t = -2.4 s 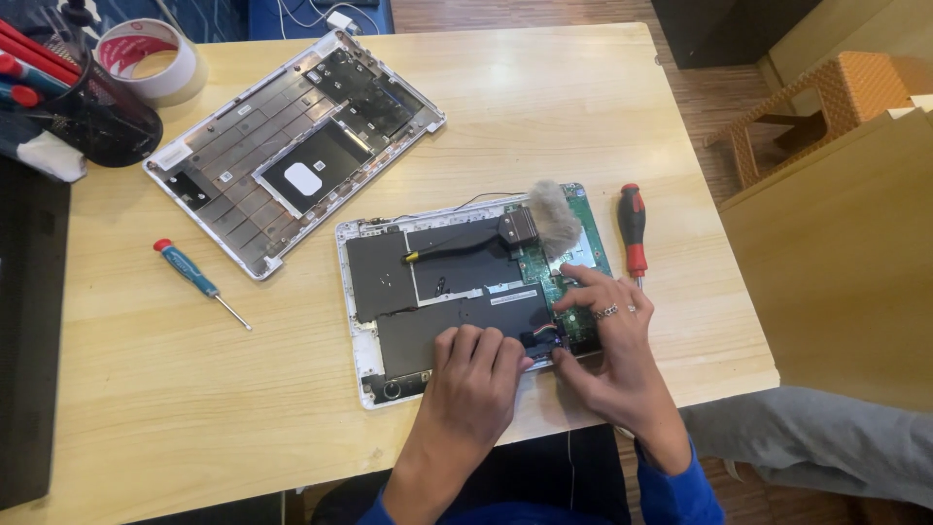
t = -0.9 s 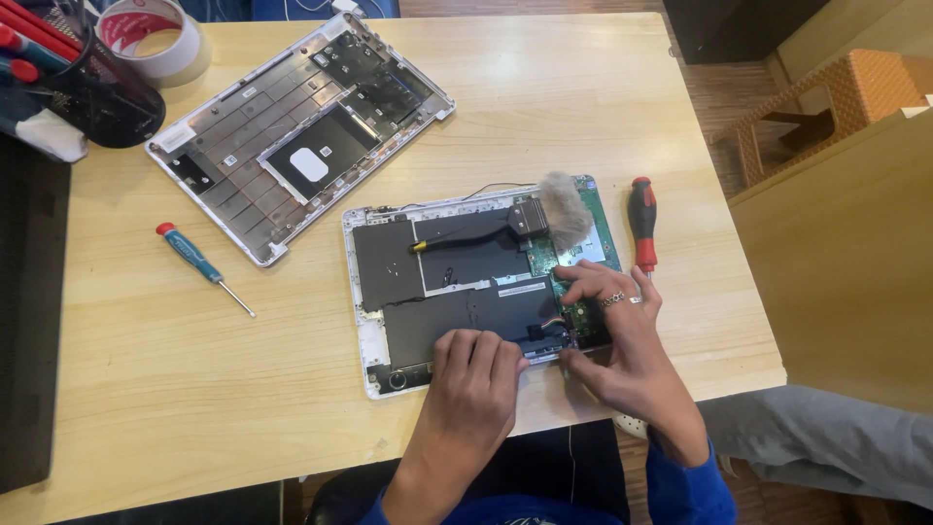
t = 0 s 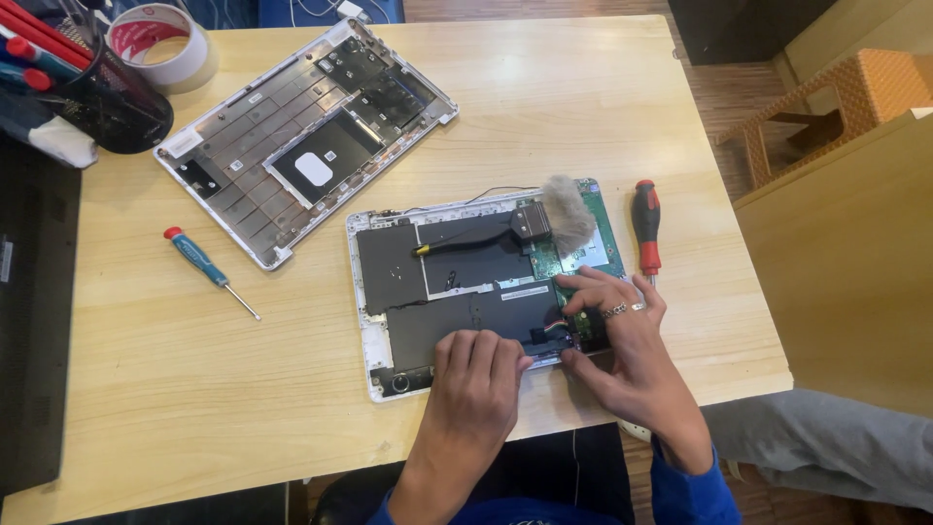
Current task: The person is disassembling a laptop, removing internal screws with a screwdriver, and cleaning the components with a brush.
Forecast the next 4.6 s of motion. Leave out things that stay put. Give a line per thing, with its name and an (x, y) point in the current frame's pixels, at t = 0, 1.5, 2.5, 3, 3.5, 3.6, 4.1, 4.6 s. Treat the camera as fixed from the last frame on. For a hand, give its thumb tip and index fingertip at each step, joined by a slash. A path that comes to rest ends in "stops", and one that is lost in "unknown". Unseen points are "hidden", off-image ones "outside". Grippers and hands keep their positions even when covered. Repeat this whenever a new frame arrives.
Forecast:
left hand: (530, 354)/(514, 364) (532, 378)/(535, 374) (530, 362)/(522, 363) (510, 376)/(501, 376) (500, 373)/(492, 374) stops
right hand: (567, 355)/(564, 318) (572, 354)/(565, 306) (554, 359)/(558, 315) (541, 355)/(550, 321) (520, 356)/(545, 315) (519, 354)/(544, 316) (521, 354)/(544, 316) (510, 356)/(545, 315)

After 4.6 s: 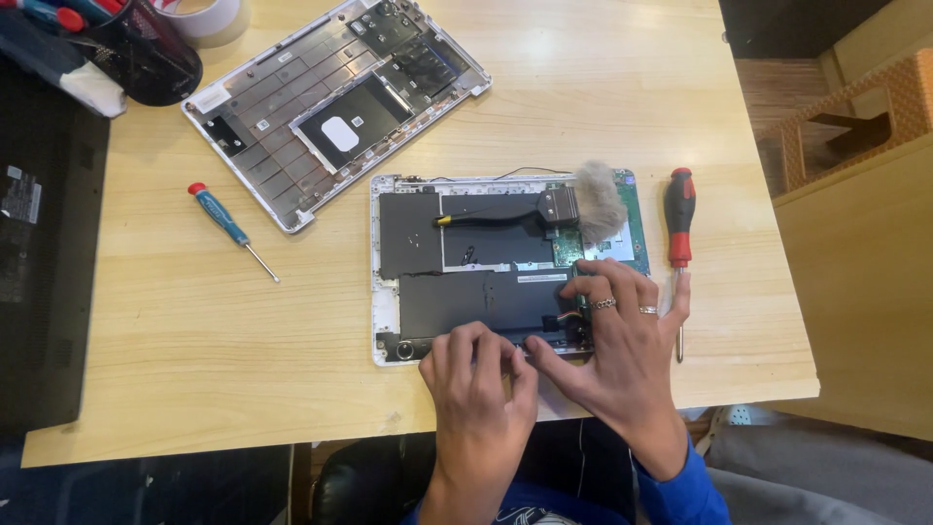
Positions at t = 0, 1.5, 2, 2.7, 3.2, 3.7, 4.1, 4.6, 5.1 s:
left hand: (516, 356)/(507, 359) (505, 339)/(498, 348) (506, 321)/(495, 338) (477, 326)/(469, 339) (479, 330)/(467, 341) (465, 337)/(446, 345) (449, 345)/(444, 347) (449, 332)/(434, 347) (447, 330)/(431, 347)
right hand: (528, 339)/(567, 301) (529, 340)/(566, 300) (531, 347)/(562, 301) (538, 355)/(546, 343) (556, 362)/(501, 344) (557, 364)/(494, 347) (546, 366)/(481, 345) (544, 362)/(470, 344) (540, 360)/(459, 342)

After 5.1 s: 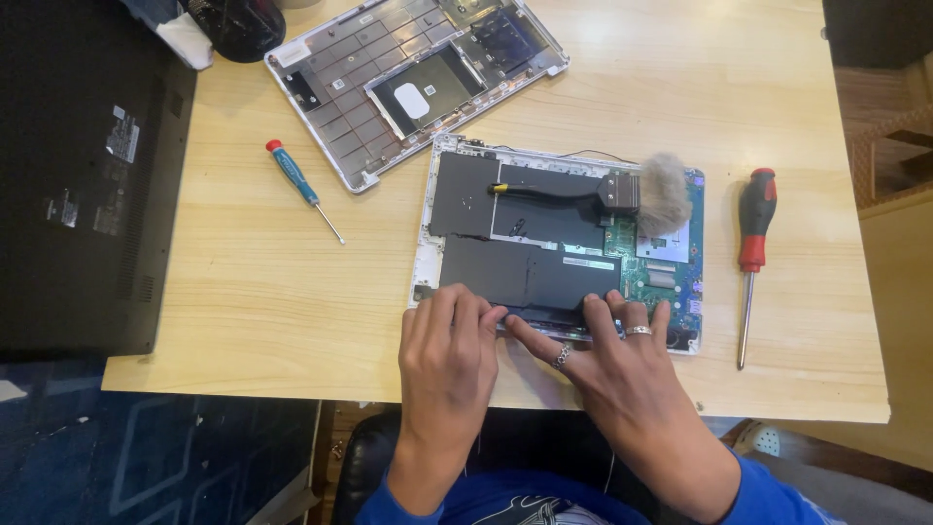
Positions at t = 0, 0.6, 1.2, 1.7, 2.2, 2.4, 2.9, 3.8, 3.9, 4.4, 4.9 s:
black-handled brush with fluffy gray bristles: (606, 194) (606, 194) (606, 194) (601, 194) (597, 153) (596, 145) (569, 111) (700, 175) (704, 179) (693, 170) (671, 175)
large red and black screwdriver: (752, 260) (752, 260) (752, 260) (755, 257) (752, 236) (758, 229) stops
left hand: (499, 306)/(483, 320) (486, 307)/(476, 315) (497, 309)/(480, 307) (568, 212)/(560, 170) (555, 169)/(540, 169) (555, 163)/(540, 162) (527, 138)/(516, 124) (533, 176)/(535, 154) (533, 176)/(533, 154) (528, 168)/(523, 156) (526, 169)/(521, 156)
right hand: (587, 347)/(509, 319) (592, 352)/(504, 317) (654, 346)/(665, 285) (740, 252)/(768, 220) (730, 227)/(756, 193) (733, 209)/(780, 190) (741, 192)/(811, 156) (650, 165)/(671, 128) (655, 160)/(669, 124) (659, 157)/(670, 152) (641, 170)/(651, 162)

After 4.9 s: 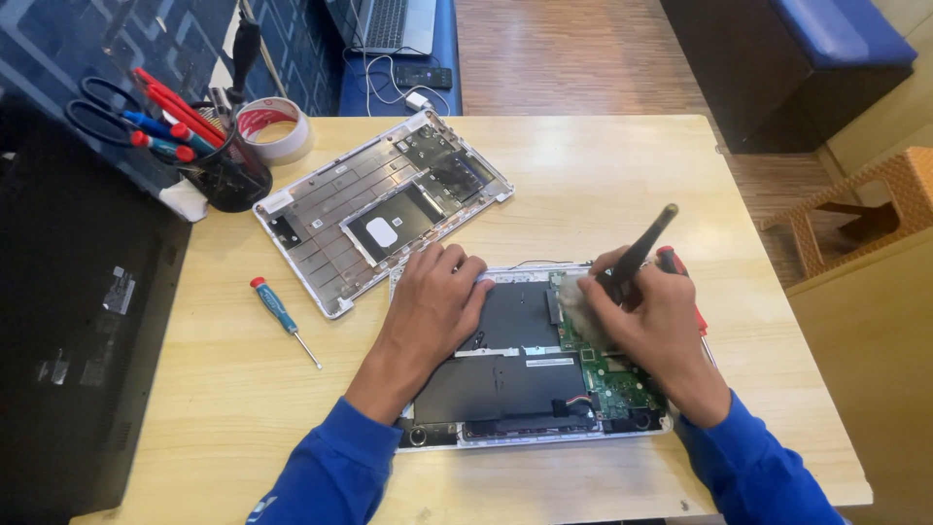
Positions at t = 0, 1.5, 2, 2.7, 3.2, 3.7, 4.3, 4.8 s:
black-handled brush with fluffy gray bristles: (615, 277) (641, 284) (616, 292) (611, 297) (495, 312) (477, 310) (460, 342) (623, 338)
left hand: (487, 283)/(482, 272) (483, 277)/(477, 275) (471, 264)/(465, 267) (471, 266)/(464, 268) (460, 245)/(460, 243) (410, 234)/(407, 250) (401, 268)/(406, 269) (452, 269)/(449, 267)
right hand: (586, 277)/(593, 270) (612, 271)/(631, 260) (573, 293)/(570, 274) (583, 302)/(585, 304) (467, 326)/(467, 314) (458, 323)/(445, 291) (431, 353)/(457, 349) (584, 344)/(609, 348)

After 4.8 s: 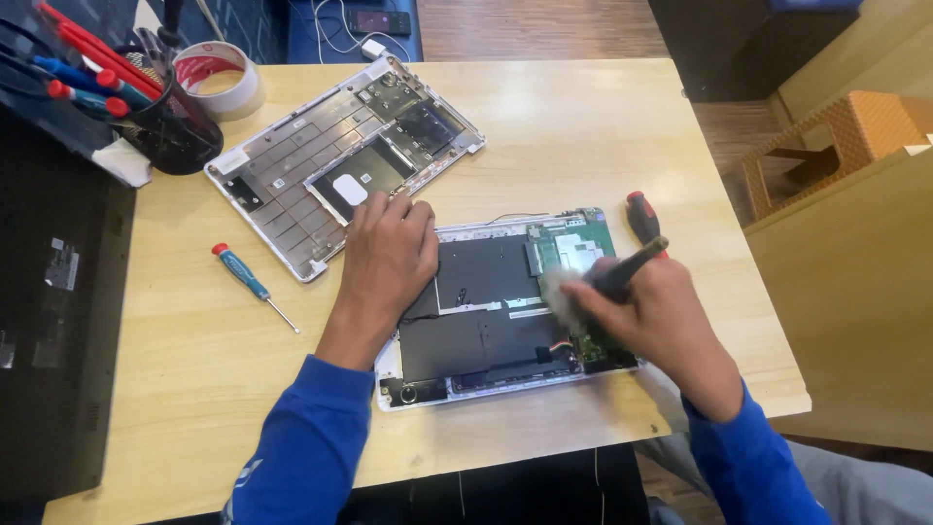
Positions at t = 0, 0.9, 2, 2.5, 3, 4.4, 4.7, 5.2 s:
black-handled brush with fluffy gray bristles: (601, 283) (481, 311) (378, 350) (556, 279) (624, 224) (626, 306) (647, 299) (590, 230)
left hand: (429, 226)/(426, 224) (419, 207)/(403, 209) (432, 209)/(408, 224) (429, 213)/(406, 228) (424, 214)/(407, 224) (453, 228)/(448, 230) stops
right hand: (564, 291)/(587, 294) (458, 318)/(455, 312) (356, 374)/(382, 364) (510, 258)/(524, 261) (593, 208)/(603, 214) (582, 286)/(580, 295) (622, 283)/(623, 288) (562, 218)/(571, 220)

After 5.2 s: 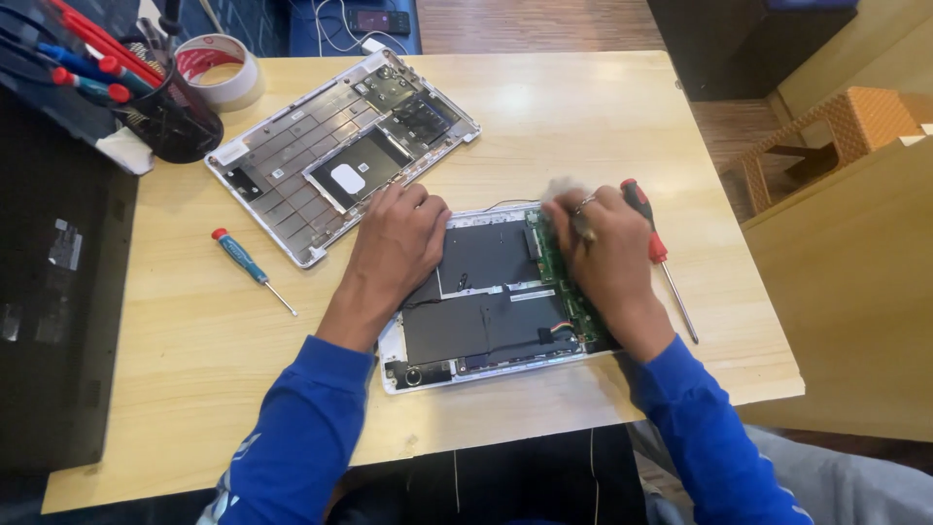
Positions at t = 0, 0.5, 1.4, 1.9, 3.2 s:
black-handled brush with fluffy gray bristles: (574, 213) (721, 217) (681, 246) (557, 203) (690, 263)
white laptop bottom cover: (343, 156) (342, 152) (349, 113) (372, 100) (537, 284)
left hand: (447, 213)/(441, 214) (292, 145)/(192, 144) (201, 93)/(187, 65) (190, 110)/(179, 76) (399, 353)/(368, 308)
right hand: (550, 205)/(559, 206) (692, 176)/(711, 234) (673, 226)/(690, 239) (550, 200)/(566, 201) (675, 202)/(630, 173)

